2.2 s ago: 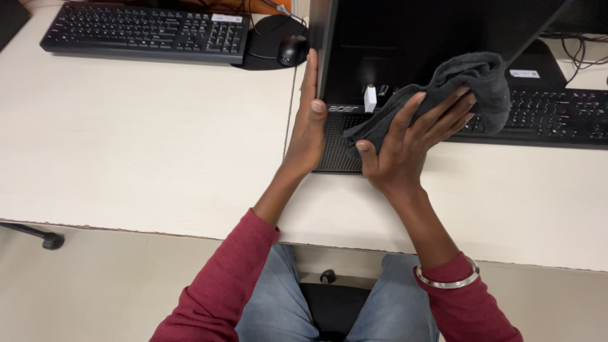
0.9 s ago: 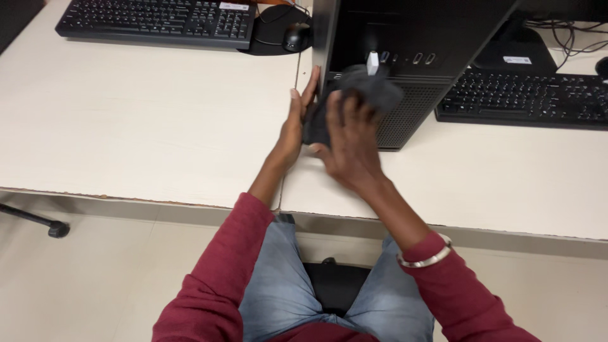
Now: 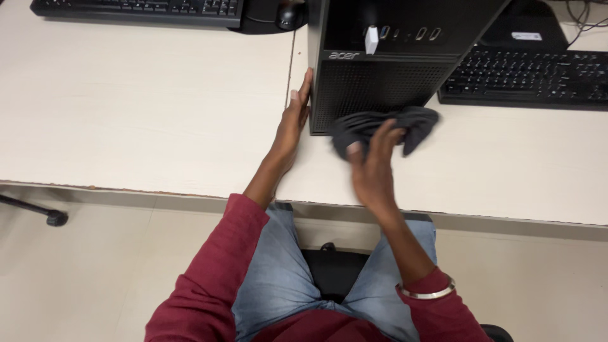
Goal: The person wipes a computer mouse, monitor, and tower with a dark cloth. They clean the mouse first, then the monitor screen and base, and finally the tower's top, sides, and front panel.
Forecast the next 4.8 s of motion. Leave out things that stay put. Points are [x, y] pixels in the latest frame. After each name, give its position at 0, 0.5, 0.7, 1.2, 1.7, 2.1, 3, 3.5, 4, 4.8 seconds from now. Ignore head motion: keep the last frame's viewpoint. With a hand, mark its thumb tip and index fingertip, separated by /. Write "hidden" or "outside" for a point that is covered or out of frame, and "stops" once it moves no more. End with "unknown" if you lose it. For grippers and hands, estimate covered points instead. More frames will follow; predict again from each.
dark gray cloth: [382, 127] [345, 137] [350, 149] [382, 160] [365, 160] [319, 150] [336, 157] [355, 182] [364, 171] [407, 86]
left hand: [293, 91]/[309, 70] [295, 97]/[309, 76] [327, 132]/[308, 97] [356, 173]/[342, 136] [345, 174]/[343, 161] [309, 156]/[305, 148] [333, 151]/[324, 133] [350, 179]/[348, 146] [340, 160]/[332, 160] [301, 110]/[297, 82]
right hand: [353, 145]/[391, 122] [319, 160]/[349, 139] [343, 177]/[358, 158] [379, 185]/[401, 146] [357, 187]/[378, 147] [311, 186]/[323, 154] [338, 183]/[341, 153] [374, 152]/[370, 139] [386, 150]/[380, 139] [397, 116]/[406, 95]

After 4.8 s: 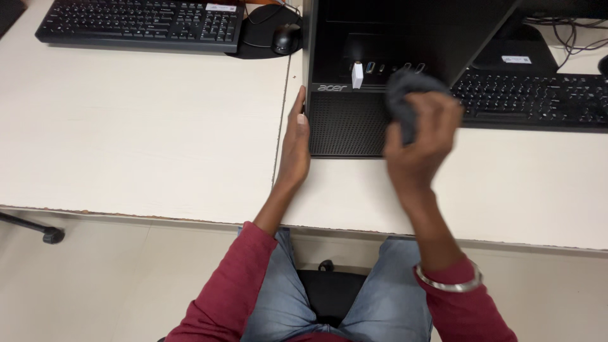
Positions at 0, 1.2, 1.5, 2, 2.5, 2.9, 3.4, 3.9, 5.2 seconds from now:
dark gray cloth: [410, 98] [332, 142] [350, 86] [376, 98] [372, 105] [379, 103] [329, 88] [340, 107] [342, 155]
left hand: [302, 121]/[298, 91] [286, 123]/[301, 101] [286, 125]/[304, 103] [283, 125]/[300, 102] [285, 126]/[303, 102] [285, 127]/[301, 105] [280, 130]/[300, 110] [274, 129]/[302, 109] [276, 128]/[306, 110]
right hand: [400, 127]/[410, 107] [327, 148]/[319, 138] [335, 109]/[331, 90] [369, 120]/[364, 92] [366, 123]/[366, 92] [371, 125]/[379, 86] [311, 106]/[304, 83] [327, 124]/[315, 104] [328, 168]/[314, 153]

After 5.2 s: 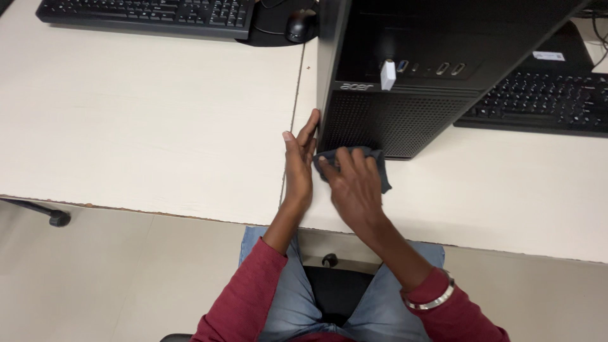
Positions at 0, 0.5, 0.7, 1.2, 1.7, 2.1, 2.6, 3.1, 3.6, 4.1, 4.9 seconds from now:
dark gray cloth: [353, 161] [365, 167] [352, 166] [388, 165] [346, 150] [353, 115] [379, 112] [365, 115] [333, 29] [323, 73] [421, 79]
left hand: [285, 134]/[317, 112] [283, 134]/[316, 112] [283, 134]/[316, 112] [283, 135]/[315, 112] [284, 134]/[315, 113] [282, 132]/[314, 110] [281, 133]/[312, 110] [280, 130]/[311, 109] [275, 124]/[306, 106] [272, 125]/[302, 110] [269, 124]/[304, 101]
right hand: [337, 175]/[323, 158] [348, 175]/[333, 159] [336, 172]/[324, 158] [377, 172]/[362, 156] [330, 159]/[317, 147] [334, 128]/[322, 114] [364, 121]/[353, 107] [347, 131]/[345, 102] [302, 80]/[301, 39] [317, 107]/[296, 84] [397, 111]/[372, 90]

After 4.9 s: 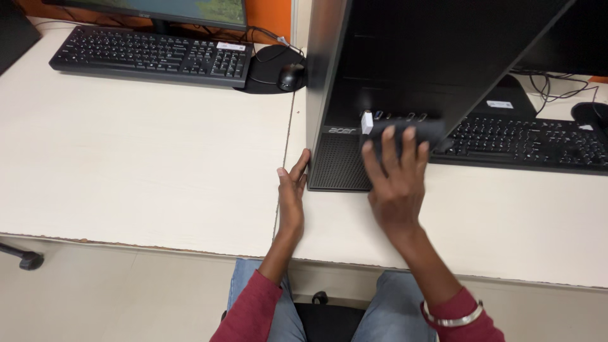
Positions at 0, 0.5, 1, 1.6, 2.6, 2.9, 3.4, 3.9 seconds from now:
dark gray cloth: [404, 135] [378, 165] [325, 70] [402, 31] outside [393, 5] [407, 136] [389, 39]
right hand: [386, 160]/[365, 143] [367, 186]/[352, 164] [293, 105]/[282, 61] [319, 91]/[352, 37] [441, 18]/outside [339, 55]/[338, 6] [361, 168]/[395, 121] [322, 120]/[341, 43]

